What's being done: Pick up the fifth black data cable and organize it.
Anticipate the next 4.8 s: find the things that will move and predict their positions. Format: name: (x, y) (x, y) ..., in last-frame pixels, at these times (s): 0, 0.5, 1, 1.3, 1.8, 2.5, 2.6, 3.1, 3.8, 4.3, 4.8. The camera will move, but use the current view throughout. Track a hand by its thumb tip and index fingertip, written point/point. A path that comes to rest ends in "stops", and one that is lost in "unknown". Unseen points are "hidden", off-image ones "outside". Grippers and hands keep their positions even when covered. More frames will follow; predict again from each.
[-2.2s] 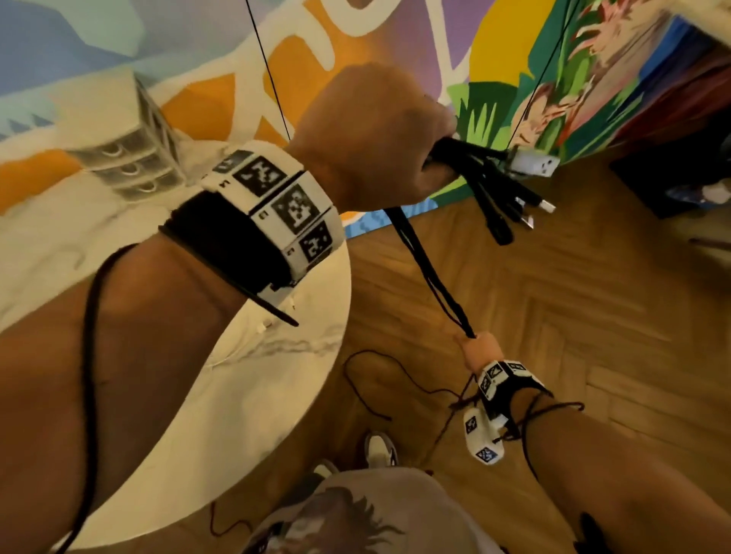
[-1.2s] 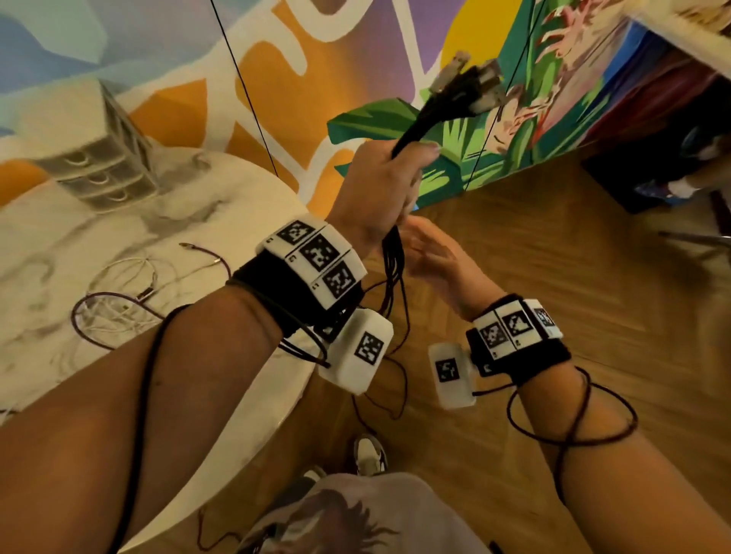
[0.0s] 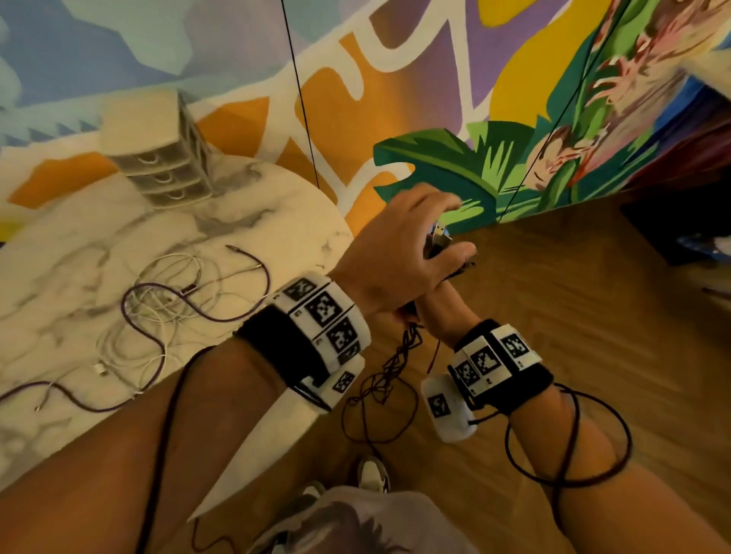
bundle of black data cables: (413, 314) (411, 330) (374, 341) (363, 336) (345, 349) (303, 351) (301, 351) (301, 354) (314, 350) (333, 331) (256, 322)
white data cable: (166, 303) (166, 303) (166, 303) (166, 303) (166, 303) (184, 365) (182, 365) (176, 375) (238, 362) (236, 345) (167, 326)
purple braided cable: (143, 297) (143, 297) (143, 297) (143, 297) (143, 297) (143, 297) (143, 297) (143, 297) (143, 297) (155, 299) (161, 312)
thin white data cable: (131, 337) (131, 337) (131, 337) (131, 337) (131, 337) (131, 337) (131, 337) (131, 337) (131, 337) (144, 311) (105, 353)
left hand: (470, 239)/(458, 208) (465, 278)/(463, 243) (386, 276)/(384, 253) (262, 346)/(254, 344) (264, 356)/(262, 354) (277, 332)/(275, 334) (277, 334)/(277, 336) (279, 329)/(284, 328) (191, 362)/(191, 368) (152, 331)/(152, 336) (226, 359)/(225, 357)

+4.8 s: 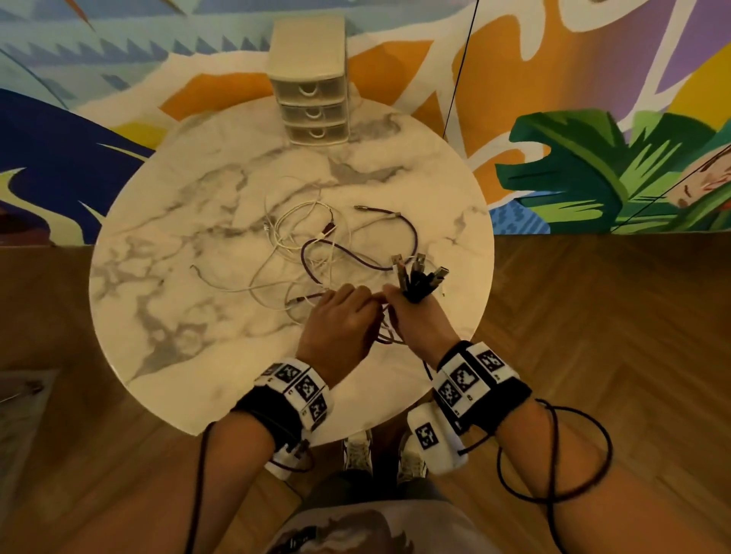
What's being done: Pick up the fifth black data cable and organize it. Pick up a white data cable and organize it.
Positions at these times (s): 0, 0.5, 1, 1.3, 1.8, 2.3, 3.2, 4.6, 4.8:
bundle of black data cables: (418, 288) (478, 303) (473, 313) (489, 304) (433, 268) (460, 308) (451, 287) (440, 314) (465, 313)
white data cable: (326, 268) (378, 275) (375, 268) (386, 270) (361, 303) (370, 250) (382, 309) (385, 289) (408, 280)
long white data cable: (308, 251) (308, 251) (308, 251) (308, 251) (308, 251) (308, 251) (308, 251) (344, 276) (334, 265)
purple braided cable: (311, 251) (286, 238) (303, 237) (305, 244) (318, 270) (311, 243) (343, 286) (321, 244) (300, 240)
thin white data cable: (274, 280) (269, 267) (312, 297) (317, 301) (332, 321) (337, 325) (336, 357) (318, 338) (313, 326)
left hand: (375, 316)/(371, 313) (297, 301)/(291, 302) (296, 251)/(288, 266) (304, 256)/(295, 274) (337, 300)/(330, 310) (314, 272)/(307, 277) (301, 292)/(306, 288) (300, 270)/(305, 265) (257, 259)/(250, 254)
right hand: (388, 283)/(384, 308) (504, 220)/(458, 241) (482, 247)/(450, 256) (505, 231)/(498, 258) (403, 250)/(378, 268) (474, 216)/(430, 228) (419, 278)/(402, 295) (429, 257)/(422, 276) (465, 245)/(455, 264)

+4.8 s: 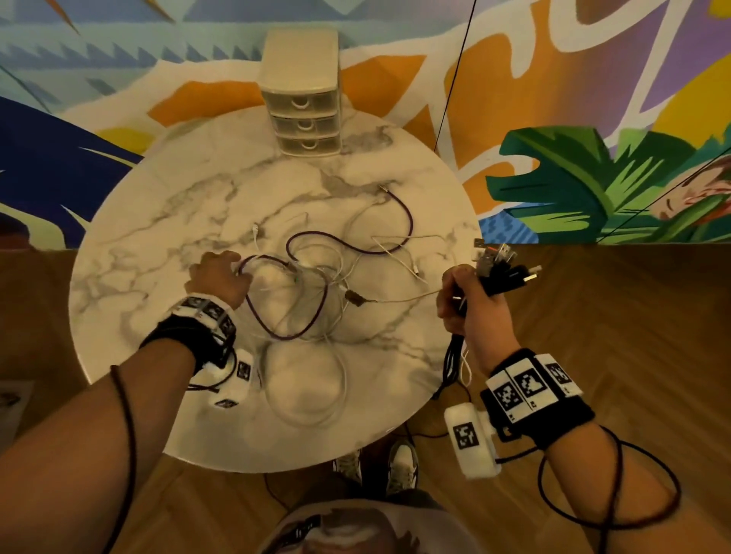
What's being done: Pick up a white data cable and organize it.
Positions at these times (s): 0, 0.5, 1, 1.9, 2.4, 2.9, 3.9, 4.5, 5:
bundle of black data cables: (457, 337) (517, 350) (639, 433) outside (643, 331) (688, 289) (667, 291) (632, 322) (516, 399)
white data cable: (400, 299) (513, 277) (554, 400) outside (647, 332) (694, 295) (724, 263) (599, 365) (535, 380)
long white data cable: (326, 280) (341, 263) stops
thin white data cable: (303, 343) (284, 284) stops
left hand: (246, 274)/(239, 268) (497, 308)/(479, 319) (548, 291)/(554, 316) outside outside outside (666, 299)/(697, 298) outside (690, 311)/(705, 276)
right hand: (458, 269)/(448, 288) (521, 278)/(506, 297) (669, 332)/(631, 356) outside (581, 366)/(584, 387) (642, 334)/(617, 347) (681, 272)/(624, 261) (618, 254)/(611, 287) (605, 298)/(596, 279)

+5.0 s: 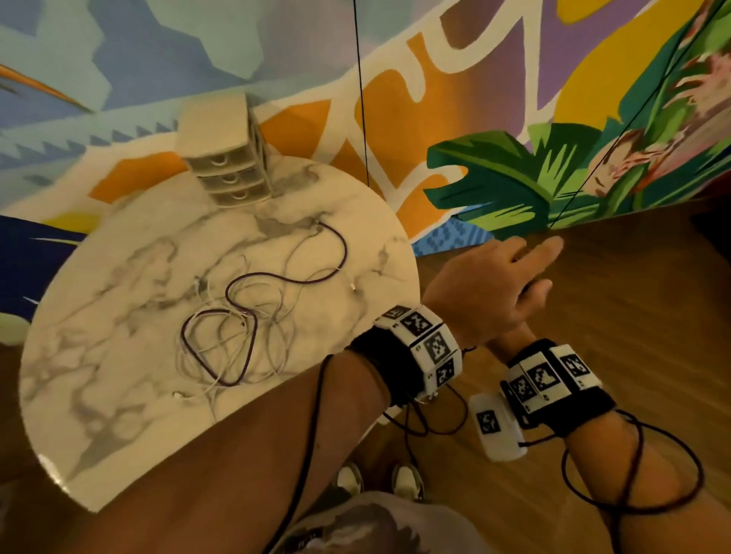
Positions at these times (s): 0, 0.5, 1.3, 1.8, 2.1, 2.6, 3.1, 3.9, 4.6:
bundle of black data cables: (440, 394) (434, 367) (446, 359) (407, 280) (398, 274) (428, 284) (415, 283) (394, 258) (423, 256)
white data cable: (446, 372) (412, 394) (423, 369) (390, 256) (386, 254) (466, 228) (470, 206) (375, 237) (405, 234)
long white data cable: (263, 314) (263, 314) (293, 286) (292, 257) (281, 252) (361, 276) (353, 292) (246, 296) (322, 265)
purple braided cable: (232, 297) (232, 297) (232, 297) (266, 296) (262, 291) (237, 296) (209, 283) (186, 271) (186, 271)
thin white data cable: (223, 343) (223, 343) (223, 343) (223, 343) (223, 343) (214, 325) (209, 318) (191, 318) (191, 318)
left hand: (543, 280)/(551, 248) (467, 282)/(471, 267) (396, 300)/(390, 298) (377, 257)/(381, 262) (367, 257)/(379, 244) (272, 320)/(273, 321) (321, 334)/(323, 324) (350, 267)/(357, 255) (317, 268)/(324, 276)
right hand: (494, 282)/(487, 267) (425, 308)/(430, 314) (436, 296)/(419, 324) (374, 276)/(373, 292) (371, 275)/(369, 291) (443, 221)/(426, 257) (442, 202)/(438, 249) (357, 248)/(364, 280) (394, 236)/(365, 258)

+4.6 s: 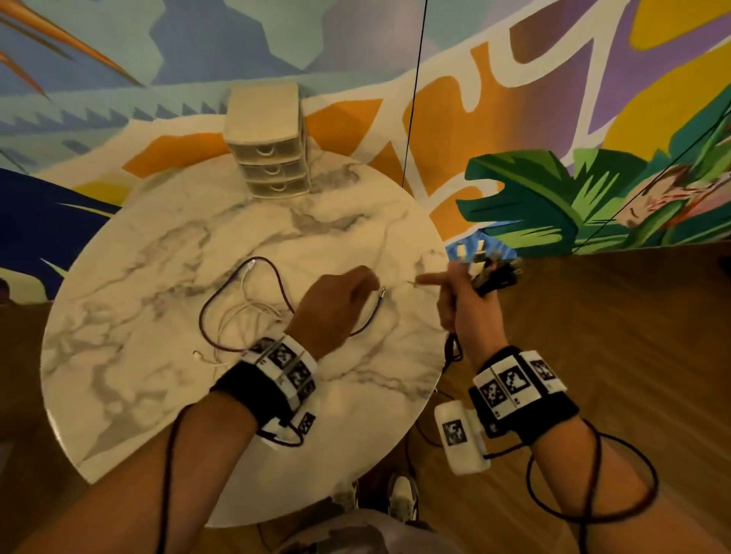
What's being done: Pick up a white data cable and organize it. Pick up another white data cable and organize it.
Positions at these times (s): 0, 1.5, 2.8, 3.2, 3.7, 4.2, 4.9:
bundle of black data cables: (485, 283) (484, 288) (467, 326) (461, 330) (468, 301) (469, 329) (451, 295)
white data cable: (468, 257) (469, 266) (534, 259) (522, 267) (459, 277) (532, 250) (437, 277)
long white data cable: (394, 286) (339, 289) (382, 278) (395, 186) (405, 293) (392, 274) (388, 313)
purple braided cable: (251, 274) (226, 270) (235, 267) (261, 271) (250, 298) (258, 282) (279, 298)
thin white data cable: (246, 320) (293, 344) (307, 325) (305, 311) (266, 331) (317, 322) (289, 329)
left hand: (370, 281)/(375, 289) (314, 236)/(318, 263) (309, 225)/(304, 266) (275, 190)/(285, 212) (410, 287)/(404, 310) (290, 287)/(286, 298) (369, 333)/(363, 342)
right hand: (456, 258)/(421, 277) (452, 268)/(445, 300) (521, 245)/(464, 250) (509, 251)/(475, 287) (429, 273)/(396, 284) (504, 240)/(462, 243) (418, 276)/(392, 276)

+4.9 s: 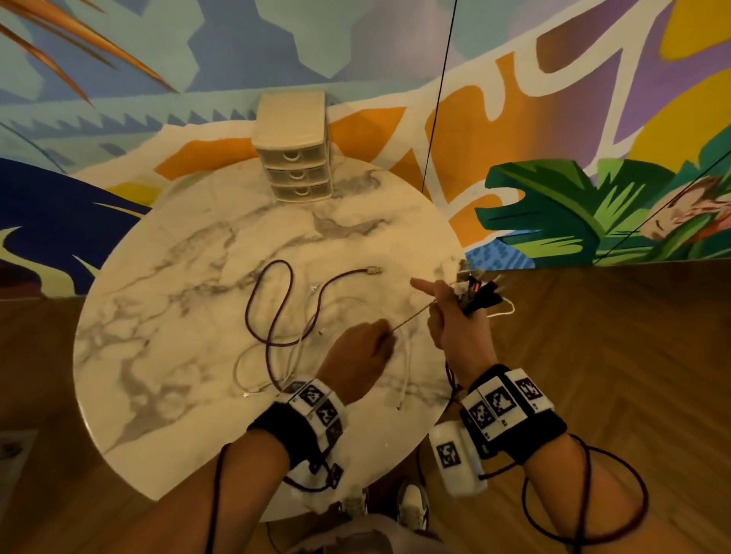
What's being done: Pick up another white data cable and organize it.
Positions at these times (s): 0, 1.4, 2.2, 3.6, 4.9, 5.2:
bundle of black data cables: (475, 302) (673, 487) outside outside outside outside
white data cable: (461, 283) outside outside outside outside outside
long white data cable: (411, 318) (575, 366) (573, 390) (643, 362) (655, 363) (705, 306)
left hand: (391, 336)/(384, 345) (502, 301)/(495, 313) (480, 312)/(485, 325) (546, 271)/(521, 280) (505, 333)/(494, 354) (643, 309)/(621, 338)
right hand: (442, 281)/(416, 280) (723, 388)/(655, 401) outside outside outside outside

